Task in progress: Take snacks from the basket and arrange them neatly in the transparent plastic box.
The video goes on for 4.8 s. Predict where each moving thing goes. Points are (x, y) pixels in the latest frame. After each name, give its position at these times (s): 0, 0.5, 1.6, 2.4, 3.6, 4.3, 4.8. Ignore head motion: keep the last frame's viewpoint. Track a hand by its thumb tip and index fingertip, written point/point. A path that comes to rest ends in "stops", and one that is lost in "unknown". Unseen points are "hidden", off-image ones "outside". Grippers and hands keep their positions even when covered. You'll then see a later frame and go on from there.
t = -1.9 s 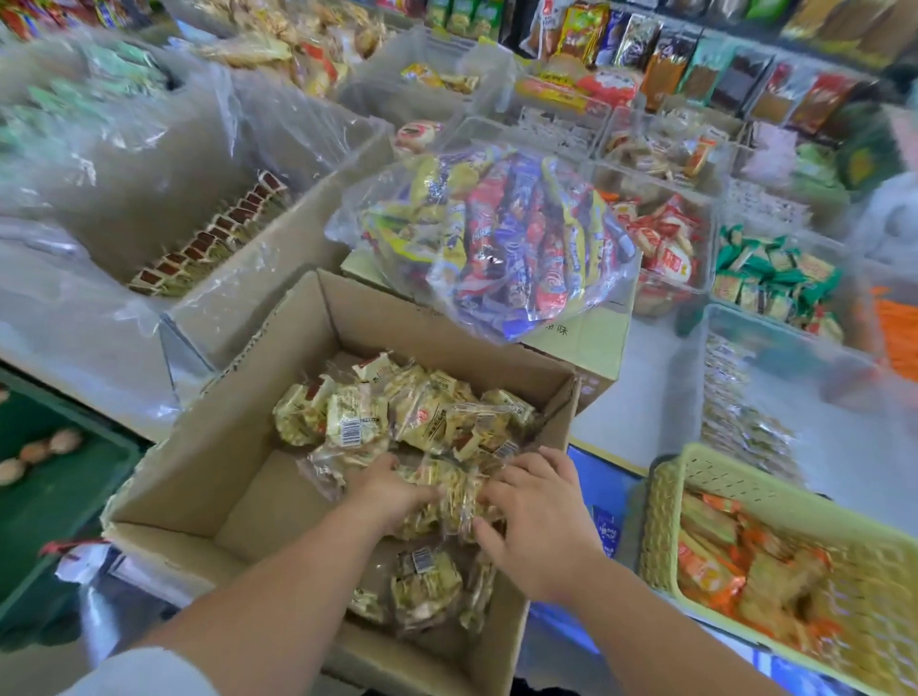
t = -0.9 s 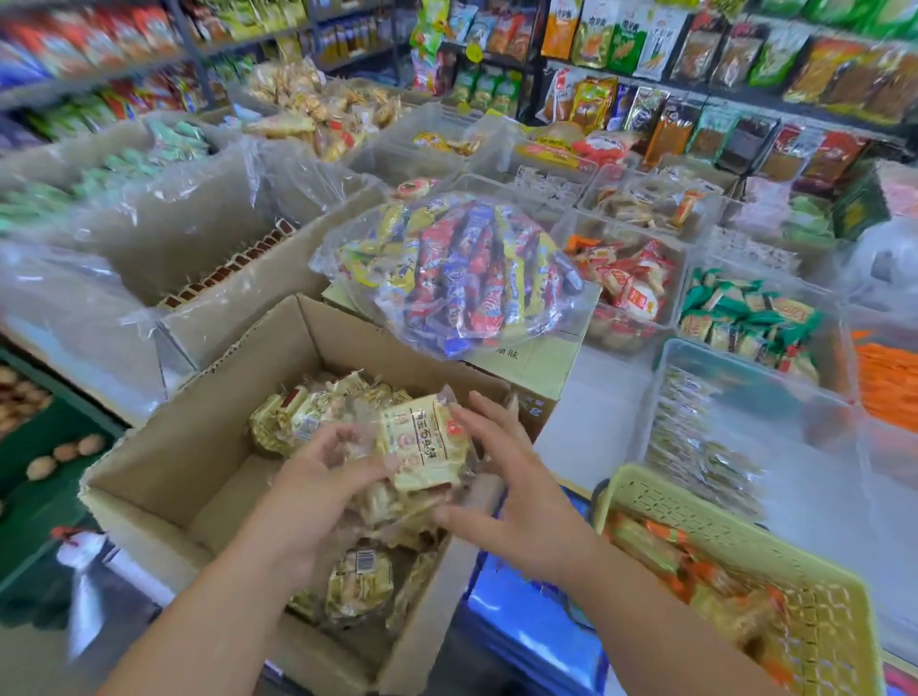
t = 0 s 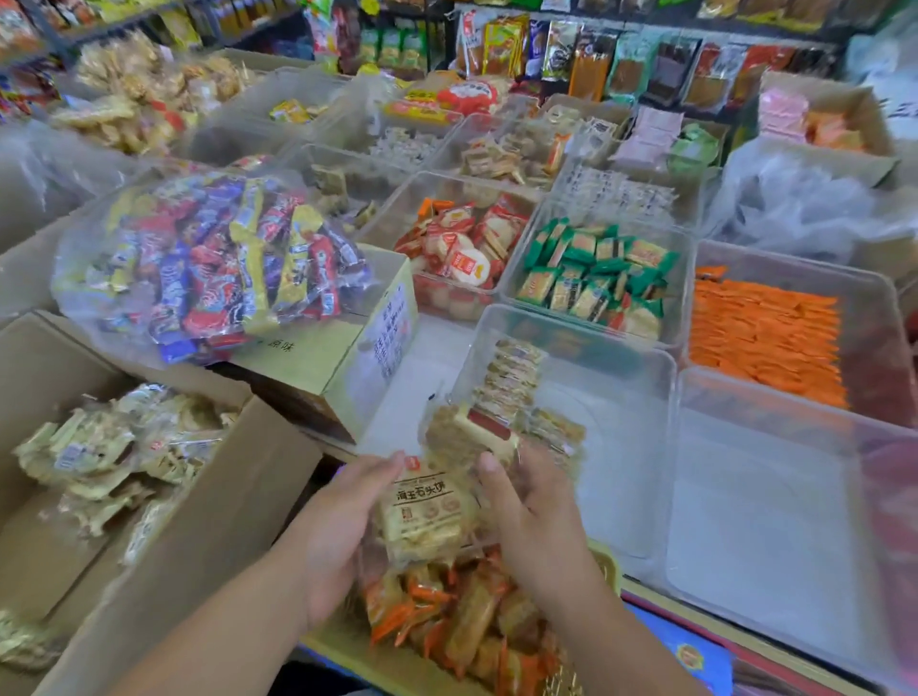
pale yellow wrapped biscuit packet: (470, 433) (586, 374) (552, 393) hidden hidden hidden hidden
pale yellow wrapped biscuit packet: (426, 509) (464, 446) (460, 429) (572, 391) (565, 388) (565, 388) hidden
pale yellow wrapped biscuit packet: (409, 542) (441, 489) (444, 471) (459, 399) (489, 427) (562, 380) (549, 386)
left hand: (409, 456)/(421, 468) (451, 443)/(426, 445) (449, 434)/(423, 420) (449, 403)/(450, 385) (478, 398)/(484, 405) (488, 457)/(437, 395) (492, 458)/(437, 395)
right hand: (487, 454)/(475, 432) (585, 381)/(599, 395) (534, 385)/(538, 378) (575, 402)/(586, 374) (521, 453)/(509, 402) (567, 381)/(571, 383) (547, 384)/(552, 375)

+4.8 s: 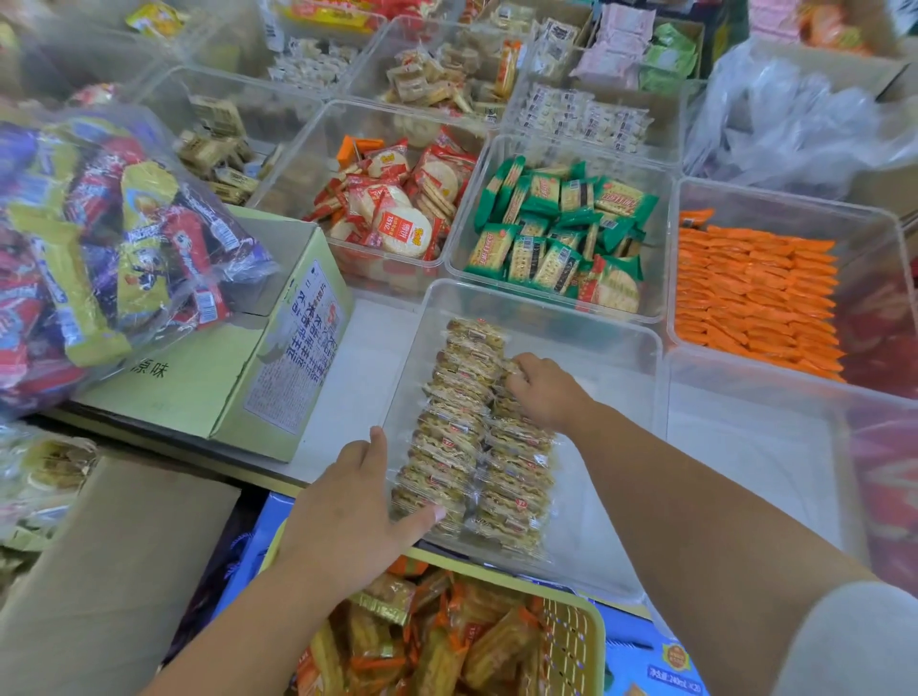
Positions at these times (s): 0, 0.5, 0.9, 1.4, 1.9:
left hand: (445, 500)/(374, 411) (353, 547)/(326, 454) outside outside outside
right hand: (511, 374)/(517, 358) (457, 400)/(484, 361) outside outside outside

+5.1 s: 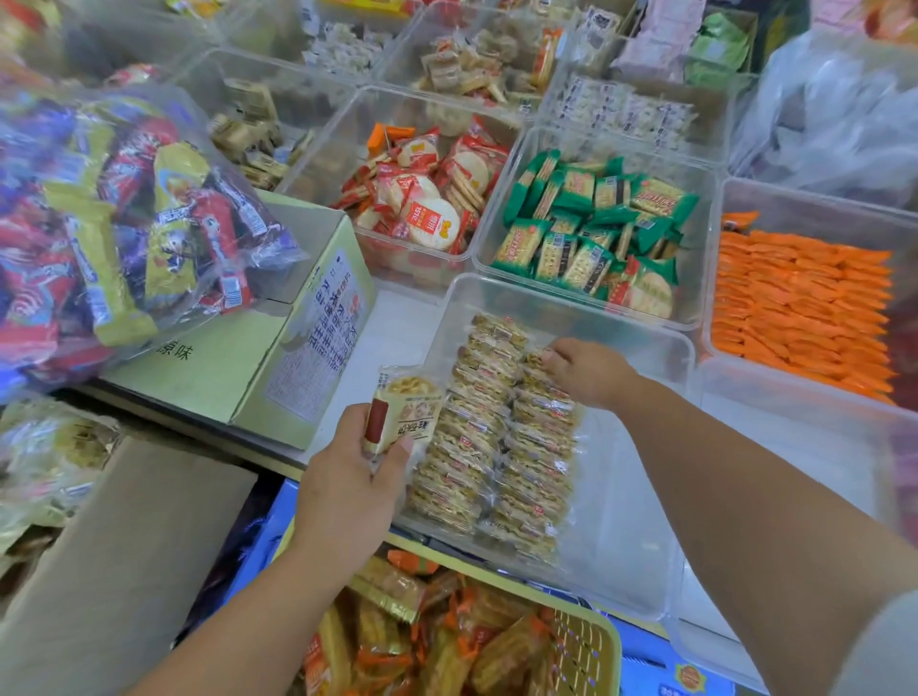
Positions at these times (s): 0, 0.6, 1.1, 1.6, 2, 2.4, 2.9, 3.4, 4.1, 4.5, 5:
pale yellow wrapped biscuit packet: (403, 410) (393, 392) (542, 355) (567, 340) (546, 346) stops
left hand: (408, 436)/(387, 425) (389, 406)/(388, 392) (524, 341)/(523, 359) (553, 393)/(553, 348) (548, 400)/(553, 362) (541, 401)/(535, 352) (532, 406)/(505, 325) (500, 374)/(468, 297) (430, 385)/(426, 344) (413, 389)/(432, 354) (416, 389)/(427, 352)
right hand: (545, 350)/(549, 361) (532, 369)/(544, 332) (569, 388)/(569, 348) (570, 345)/(569, 320) (549, 352)/(542, 328) (540, 345)/(554, 331) (563, 335)/(578, 371) (606, 337)/(584, 369) (574, 379)/(580, 369) (577, 349)/(579, 345) (580, 422)/(553, 443)

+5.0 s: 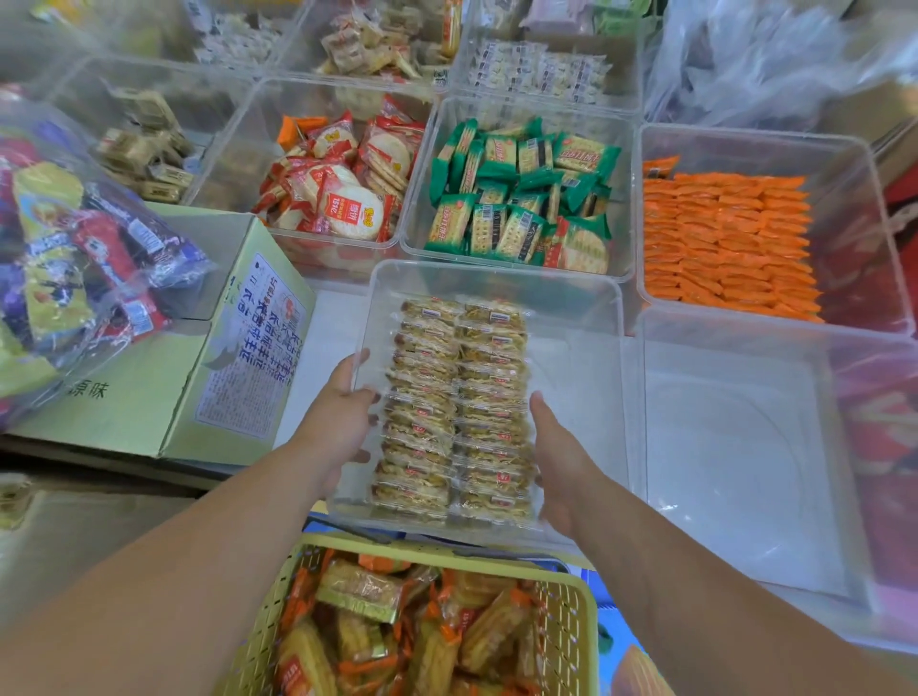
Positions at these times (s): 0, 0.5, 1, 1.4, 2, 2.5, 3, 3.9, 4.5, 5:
pale yellow wrapped biscuit packet: hidden hidden (5, 654) (5, 654) (5, 654) (5, 654) (5, 654) (14, 637) (15, 683) outside
left hand: (363, 385)/(369, 346) (336, 380)/(322, 345) outside outside outside/(22, 673) outside/(31, 685) outside/(9, 689) outside/(22, 587) outside/(19, 648) outside
right hand: (530, 390)/(512, 415) (497, 381)/(529, 375) outside outside outside outside outside outside outside outside

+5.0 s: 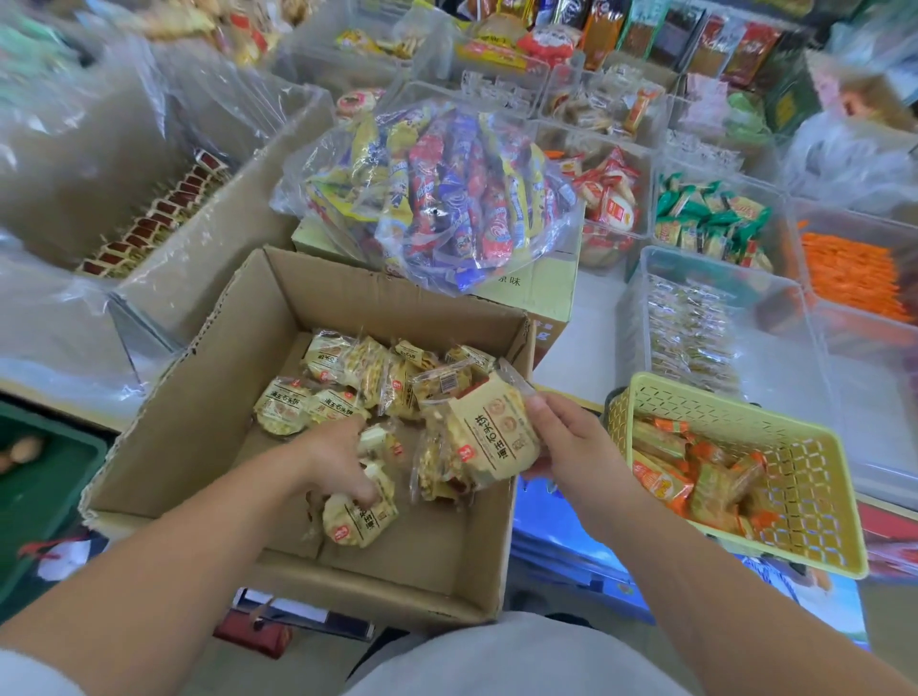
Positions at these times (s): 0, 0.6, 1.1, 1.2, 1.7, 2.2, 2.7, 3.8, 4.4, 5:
pale yellow wrapped biscuit packet: (491, 428) (662, 379) (851, 422) (892, 407) (849, 353) (798, 410) (768, 417) (798, 418) stops
pale yellow wrapped biscuit packet: (359, 514) (572, 450) (800, 444) (833, 440) (815, 390) (806, 398) (803, 395) (860, 359) (775, 411) (781, 408)
pale yellow wrapped biscuit packet: (369, 485) (554, 417) (788, 421) (824, 417) (809, 367) (805, 375) (802, 370) (824, 418) (809, 411) (805, 399)
pale yellow wrapped biscuit packet: (376, 445) (501, 374) (724, 396) (754, 390) (756, 349) (748, 356) (744, 355) (754, 377) (740, 374) (734, 361)
left hand: (377, 496)/(360, 421) (568, 441)/(496, 384) (789, 432)/(723, 406) (841, 429)/(742, 400) (819, 385)/(749, 360) (809, 393)/(743, 371) (802, 390)/(745, 367) (802, 382)/(743, 386) (778, 385)/(732, 373) (771, 392)/(734, 369)
right hand: (529, 398)/(502, 410) (693, 361)/(635, 348) (848, 399)/(831, 403) outside/(839, 401) (855, 365)/(839, 349) (807, 398)/(817, 406) (778, 415)/(794, 422) (858, 360)/(831, 353) (786, 403)/(794, 411) (774, 399)/(779, 407)

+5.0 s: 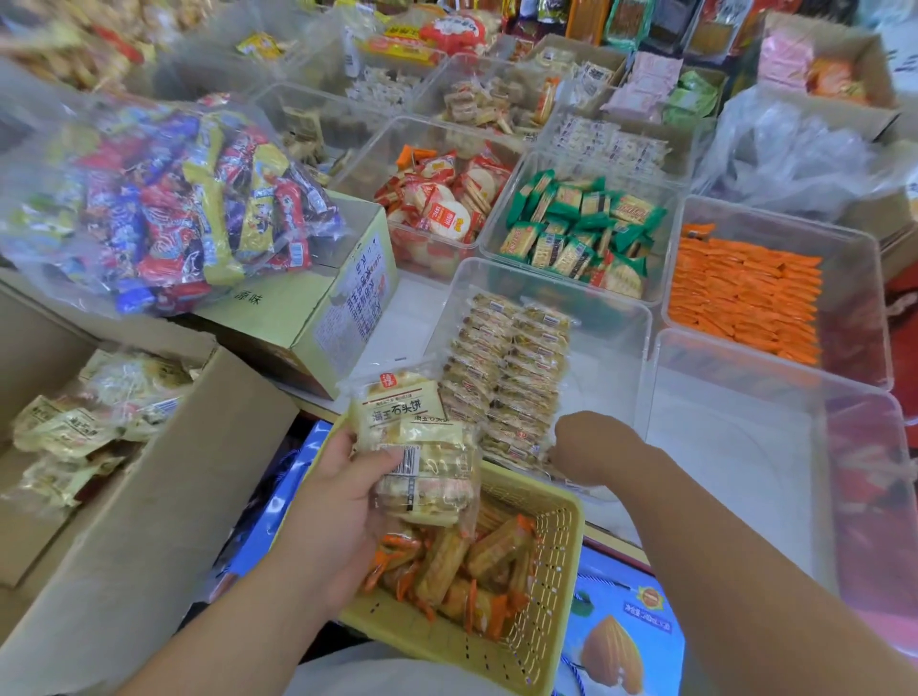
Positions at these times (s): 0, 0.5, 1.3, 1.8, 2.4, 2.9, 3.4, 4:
pale yellow wrapped biscuit packet: (426, 471) (460, 489) (474, 459) (542, 435) (565, 435) (566, 455) (567, 446) (567, 435)
pale yellow wrapped biscuit packet: (399, 409) (434, 426) (433, 442) (453, 436) (418, 423) (411, 416) (499, 421) (579, 407)
left hand: (405, 456)/(402, 418) (409, 436)/(444, 435) (454, 459)/(453, 446) (433, 447)/(448, 433) (401, 437)/(415, 426) (387, 432)/(408, 417) (482, 470)/(491, 406) (470, 478)/(429, 411)
right hand: (560, 449)/(566, 460) (481, 509)/(474, 459) (465, 494)/(483, 442) (550, 445)/(551, 423) (595, 438)/(578, 434) (569, 441)/(574, 456) (516, 394)/(490, 400) (609, 398)/(575, 393)

